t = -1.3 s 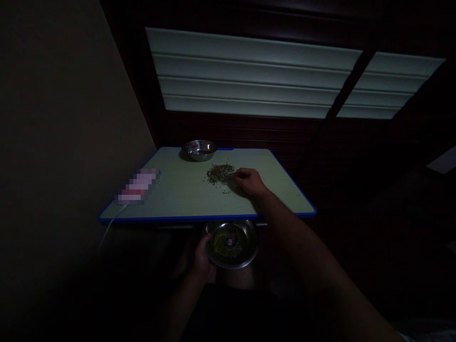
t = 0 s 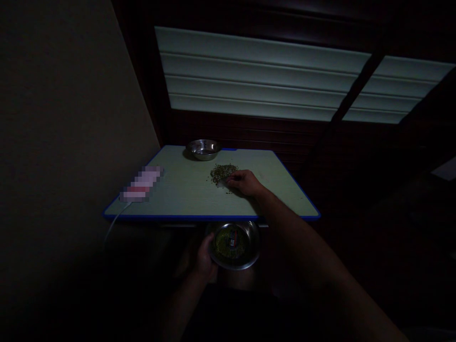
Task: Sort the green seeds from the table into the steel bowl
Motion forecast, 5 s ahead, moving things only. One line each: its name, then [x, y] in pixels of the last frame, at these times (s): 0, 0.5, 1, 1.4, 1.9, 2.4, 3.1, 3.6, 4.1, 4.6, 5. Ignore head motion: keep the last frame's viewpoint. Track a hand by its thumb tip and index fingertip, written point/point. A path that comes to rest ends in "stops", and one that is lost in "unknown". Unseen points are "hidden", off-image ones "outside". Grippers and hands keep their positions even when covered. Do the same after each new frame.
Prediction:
steel bowl with green seeds: [234, 245] [234, 245] [234, 245] [232, 243] [227, 238] [229, 239] [233, 244] stops
small clear plastic scraper: [224, 181] [221, 187] [226, 187] [234, 187] [222, 201] [219, 207] [236, 170] [239, 172] [236, 175] stops
left hand: [213, 232]/[218, 229] [213, 232]/[219, 230] [212, 232]/[218, 230] [208, 231]/[215, 228] [202, 230]/[209, 222] [204, 230]/[210, 225] [211, 232]/[217, 228] stops
right hand: [226, 184]/[226, 182] [226, 187]/[225, 185] [234, 186]/[233, 188] [238, 187]/[242, 187] [229, 201]/[230, 202] [227, 208]/[228, 208] [241, 173]/[243, 170] [244, 174]/[240, 172] [241, 177]/[237, 175] [240, 177]/[238, 178] [241, 177]/[241, 179]

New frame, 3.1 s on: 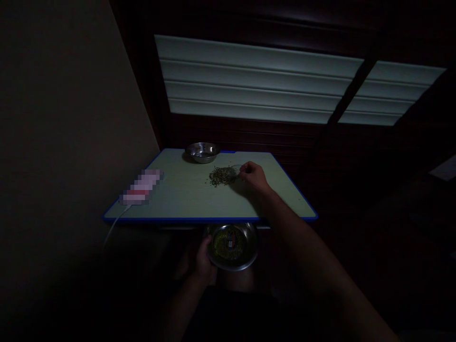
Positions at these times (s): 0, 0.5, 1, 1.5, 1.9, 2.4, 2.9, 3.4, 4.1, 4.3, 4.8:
small clear plastic scraper: [234, 172] [237, 174] [235, 177] [234, 180] [236, 179] [235, 180] [234, 182] [233, 184] [232, 184] [230, 182] [233, 179]
right hand: [240, 175]/[241, 172] [242, 176]/[239, 174] [240, 179]/[236, 177] [238, 179]/[237, 180] [239, 179]/[240, 181] [239, 181]/[239, 182] [237, 182]/[238, 184] [237, 184]/[238, 185] [237, 184]/[237, 185] [235, 183]/[236, 185] [238, 180]/[237, 182]

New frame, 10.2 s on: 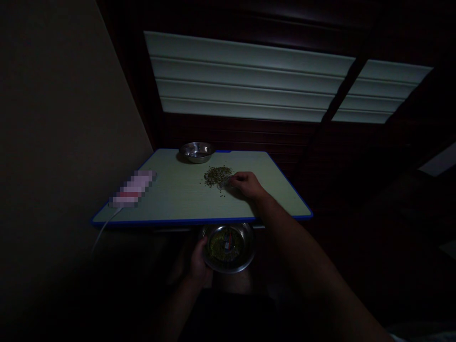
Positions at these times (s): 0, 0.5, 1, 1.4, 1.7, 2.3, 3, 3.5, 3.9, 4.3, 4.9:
small clear plastic scraper: [225, 181] [224, 182] [223, 185] [224, 184] [221, 189] [219, 205] [229, 176] [234, 176] [232, 179] stops
right hand: [230, 182]/[229, 183] [230, 182]/[230, 183] [230, 183]/[230, 184] [228, 184]/[229, 186] [226, 189]/[229, 190] [228, 209]/[228, 209] [235, 179]/[237, 180] [240, 180]/[238, 179] [236, 184]/[236, 184] [240, 182]/[239, 183] [240, 184]/[240, 185]

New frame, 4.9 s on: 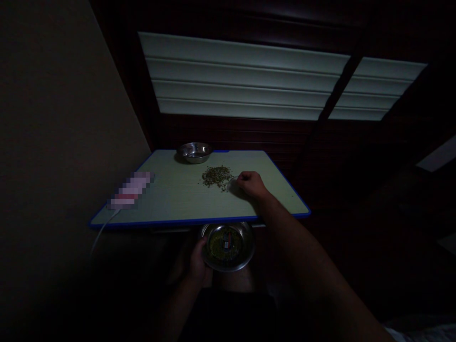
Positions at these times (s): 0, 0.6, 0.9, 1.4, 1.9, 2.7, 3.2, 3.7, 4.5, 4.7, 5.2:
small clear plastic scraper: [232, 180] [231, 183] [232, 186] [232, 184] [230, 183] [230, 183] [228, 186] [228, 186] stops
right hand: [239, 183]/[238, 184] [238, 184]/[238, 185] [238, 185]/[238, 186] [238, 184]/[238, 185] [236, 183]/[236, 184] [235, 183]/[236, 185] [234, 186]/[235, 187] [234, 187]/[235, 188] [231, 186]/[232, 187] stops

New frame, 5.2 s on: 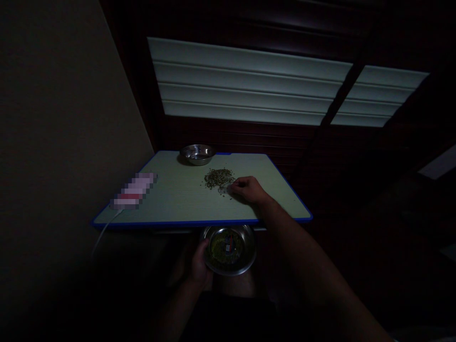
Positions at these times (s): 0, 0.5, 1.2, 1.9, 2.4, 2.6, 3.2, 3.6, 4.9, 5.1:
small clear plastic scraper: [227, 189] [222, 195] [229, 187] [222, 190] [219, 194] [220, 197] [230, 180] [235, 181] [233, 188] [232, 188]
right hand: [231, 188]/[233, 191] [228, 195]/[230, 195] [236, 185]/[236, 187] [229, 191]/[227, 191] [225, 196]/[224, 194] [226, 198]/[225, 196] [236, 182]/[236, 183] [240, 182]/[240, 185] [239, 187]/[239, 189] [239, 187]/[239, 189]

